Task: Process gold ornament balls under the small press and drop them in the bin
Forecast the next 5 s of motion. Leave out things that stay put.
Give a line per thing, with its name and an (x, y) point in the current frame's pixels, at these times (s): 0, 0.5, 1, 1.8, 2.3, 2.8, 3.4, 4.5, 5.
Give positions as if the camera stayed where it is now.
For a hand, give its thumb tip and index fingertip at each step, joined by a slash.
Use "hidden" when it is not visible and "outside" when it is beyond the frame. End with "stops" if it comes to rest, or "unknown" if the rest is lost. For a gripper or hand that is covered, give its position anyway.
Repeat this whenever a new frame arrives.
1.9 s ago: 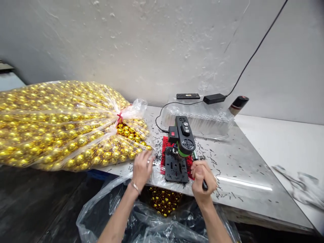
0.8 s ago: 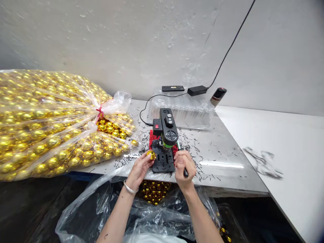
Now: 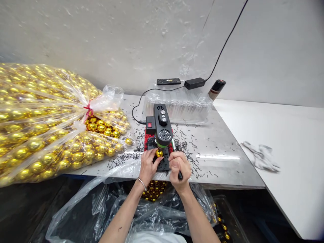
black press lever handle: (180, 175) (173, 175) (185, 172) (182, 173) (181, 173) (181, 174) (178, 176) (186, 170) (183, 172)
gold ornament ball: (159, 153) (159, 154) (161, 187) hidden hidden hidden hidden hidden hidden
gold ornament ball: (129, 142) (129, 142) (129, 142) (128, 140) (141, 154) (155, 154) (159, 154) (157, 174) hidden
left hand: (160, 156)/(159, 150) (160, 156)/(159, 150) (163, 193)/(164, 178) (131, 141)/(131, 138) (142, 153)/(143, 148) (159, 155)/(157, 149) (161, 156)/(160, 150) (158, 178)/(159, 167) (122, 137)/(126, 136)
right hand: (174, 161)/(170, 169) (171, 166)/(166, 170) (177, 154)/(174, 167) (176, 158)/(171, 168) (175, 158)/(171, 169) (174, 159)/(171, 169) (173, 163)/(168, 169) (178, 152)/(175, 166) (176, 156)/(172, 167)

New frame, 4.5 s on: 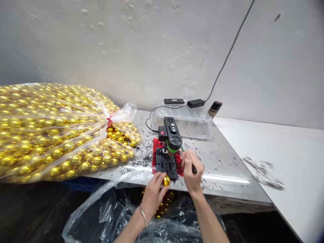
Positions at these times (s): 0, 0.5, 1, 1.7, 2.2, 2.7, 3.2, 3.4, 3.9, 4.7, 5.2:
black press lever handle: (194, 169) (191, 173) (191, 174) (190, 174) (186, 177) (182, 178) (193, 172) (192, 172) (191, 173) (190, 174) (187, 178)
gold ornament ball: hidden hidden (139, 146) (168, 160) (169, 159) (168, 160) (165, 189) (160, 213) hidden hidden hidden
gold ornament ball: hidden hidden hidden hidden hidden hidden hidden hidden (136, 141) (165, 163) (166, 161)
left hand: (166, 185)/(167, 174) (134, 145)/(138, 145) (143, 147)/(142, 143) (167, 164)/(165, 157) (168, 164)/(167, 159) (168, 165)/(167, 159) (166, 194)/(166, 180) (143, 157)/(146, 153) (141, 141)/(140, 140) (168, 165)/(165, 159) (167, 163)/(166, 159)
right hand: (187, 155)/(185, 167) (185, 159)/(181, 169) (185, 160)/(181, 169) (185, 161)/(181, 170) (183, 168)/(178, 173) (180, 170)/(175, 174) (186, 157)/(183, 167) (186, 157)/(181, 167) (185, 160)/(180, 169) (185, 161)/(181, 170) (183, 166)/(178, 172)

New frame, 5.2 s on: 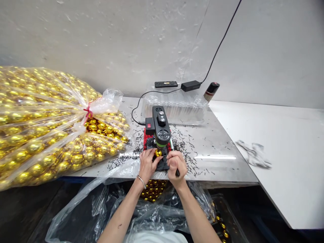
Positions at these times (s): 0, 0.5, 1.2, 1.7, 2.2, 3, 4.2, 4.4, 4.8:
black press lever handle: (177, 173) (174, 172) (183, 169) (181, 169) (181, 170) (180, 171) (184, 166) (183, 168) (181, 170)
gold ornament ball: hidden hidden hidden (126, 137) (138, 152) (156, 154) (157, 155) (160, 188) hidden
left hand: (159, 155)/(158, 150) (160, 156)/(158, 150) (155, 183)/(152, 169) (129, 139)/(129, 136) (134, 150)/(137, 146) (158, 155)/(157, 149) (159, 160)/(157, 153) (161, 185)/(158, 170) (127, 142)/(127, 142)
right hand: (173, 160)/(168, 166) (171, 163)/(166, 167) (176, 153)/(172, 164) (175, 154)/(170, 166) (175, 155)/(170, 166) (175, 156)/(170, 166) (177, 152)/(172, 163) (176, 152)/(172, 163) (175, 154)/(170, 164)

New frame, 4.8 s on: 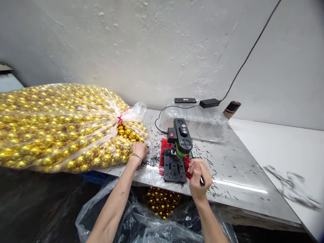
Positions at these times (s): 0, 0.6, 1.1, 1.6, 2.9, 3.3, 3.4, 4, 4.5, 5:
black press lever handle: (202, 181) (201, 181) (201, 181) (202, 181) (207, 173) (203, 179) (203, 180) (202, 180) (207, 176) (207, 174)
gold ornament ball: (146, 144) (159, 156) (174, 161) (178, 163) (174, 167) (169, 199) (169, 199) hidden hidden hidden
gold ornament ball: hidden hidden hidden hidden hidden hidden hidden (148, 148) (166, 162) (176, 164)
left hand: (147, 149)/(146, 149) (158, 155)/(156, 151) (174, 165)/(171, 160) (177, 166)/(175, 160) (176, 172)/(174, 163) (154, 161)/(154, 155) (144, 141)/(146, 141) (150, 148)/(149, 145) (164, 159)/(163, 159) (175, 167)/(173, 160)
right hand: (196, 165)/(191, 174) (195, 165)/(190, 175) (196, 167)/(191, 176) (195, 167)/(190, 176) (199, 159)/(195, 170) (195, 164)/(191, 173) (195, 164)/(191, 173) (195, 165)/(190, 174) (199, 159)/(194, 170) (199, 158)/(195, 169)

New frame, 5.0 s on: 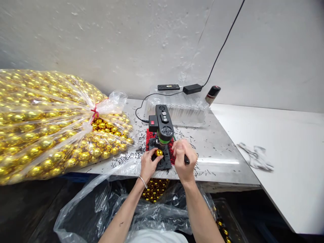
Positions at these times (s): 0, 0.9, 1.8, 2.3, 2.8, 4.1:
black press lever handle: (186, 159) (177, 171) (182, 164) (183, 165) stops
gold ornament ball: (159, 153) (161, 154) (168, 220) stops
gold ornament ball: hidden hidden hidden (129, 136) (149, 151) (160, 152)
left hand: (161, 155)/(158, 149) (162, 155)/(160, 149) (138, 151)/(139, 146) (133, 139)/(132, 134) (150, 150)/(149, 149) (162, 155)/(161, 150)
right hand: (179, 145)/(175, 156) (175, 161)/(169, 165) (176, 150)/(171, 161) (176, 152)/(171, 162) stops

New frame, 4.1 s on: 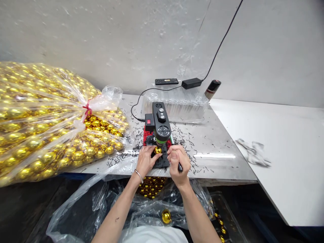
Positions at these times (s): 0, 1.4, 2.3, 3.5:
black press lever handle: (180, 167) (184, 162) (179, 167) (179, 168)
gold ornament ball: (158, 150) (155, 174) hidden hidden
left hand: (160, 153)/(158, 147) (157, 179)/(157, 165) unknown
right hand: (174, 153)/(168, 162) (176, 145)/(172, 157) (173, 152)/(169, 163) (173, 155)/(168, 163)

